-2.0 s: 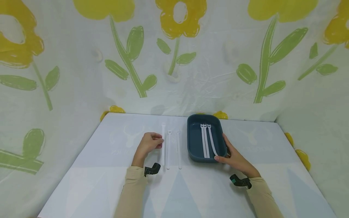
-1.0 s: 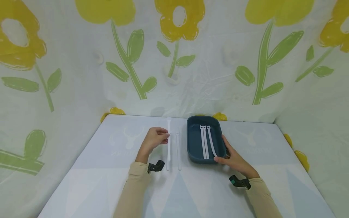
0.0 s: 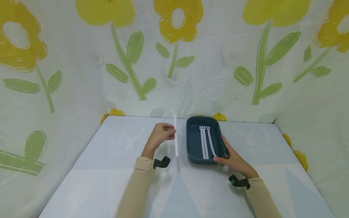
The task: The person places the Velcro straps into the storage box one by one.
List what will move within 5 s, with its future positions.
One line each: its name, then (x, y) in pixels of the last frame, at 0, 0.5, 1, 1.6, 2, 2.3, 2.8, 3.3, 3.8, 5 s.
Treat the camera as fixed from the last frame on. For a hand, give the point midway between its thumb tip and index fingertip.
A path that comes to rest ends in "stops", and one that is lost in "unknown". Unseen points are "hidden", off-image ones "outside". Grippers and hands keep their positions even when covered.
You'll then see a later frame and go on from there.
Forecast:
white Velcro strap: (176, 134) (181, 133) (187, 133) (192, 133) (195, 134) (196, 135) (198, 137) (200, 139) stops
left hand: (174, 130) (179, 128) (184, 128) (190, 129) (192, 130) (193, 130) (196, 133) (197, 135) stops

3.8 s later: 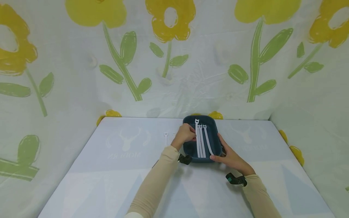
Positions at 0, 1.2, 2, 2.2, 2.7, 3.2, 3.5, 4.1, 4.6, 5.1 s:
left hand: (195, 135) (195, 134) (195, 133) (194, 130) (183, 121) (169, 124) (165, 129) (162, 136) (161, 140) (162, 145)

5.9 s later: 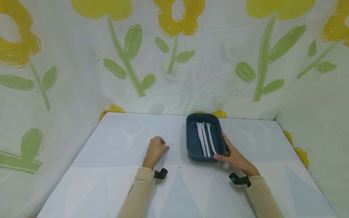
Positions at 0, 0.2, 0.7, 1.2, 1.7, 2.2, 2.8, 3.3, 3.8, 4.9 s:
white Velcro strap: (166, 148) (166, 148) (164, 149) (163, 149) (163, 149) (164, 148) (165, 147) (166, 147) (166, 146) (172, 141)
left hand: (165, 147) (164, 147) (161, 147) (161, 147) (160, 148) (161, 147) (162, 144) (164, 143) (164, 143) (170, 137)

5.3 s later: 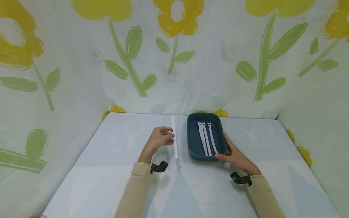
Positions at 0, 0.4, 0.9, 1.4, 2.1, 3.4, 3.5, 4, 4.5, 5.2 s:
white Velcro strap: (174, 137) (178, 134) (183, 130) (188, 128) (195, 130) (198, 133) stops
left hand: (172, 133) (176, 130) (180, 127) (186, 125) (193, 126) (196, 131) stops

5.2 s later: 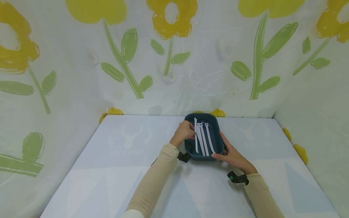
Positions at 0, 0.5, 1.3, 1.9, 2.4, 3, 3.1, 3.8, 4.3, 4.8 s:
left hand: (193, 132) (194, 131) (177, 124) (168, 130) (167, 133) (169, 139) (169, 140) (173, 146) (175, 148) (171, 148)

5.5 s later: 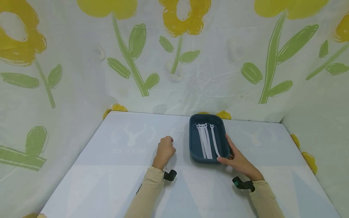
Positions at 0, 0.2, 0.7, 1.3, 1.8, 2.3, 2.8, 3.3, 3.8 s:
white Velcro strap: (175, 150) (174, 150) (171, 150) (170, 149) (171, 147) (173, 146) (174, 144) (176, 141) (178, 138)
left hand: (172, 145) (171, 146) (171, 147) (169, 145) (169, 143) (171, 141) (172, 140) (174, 137) (177, 133)

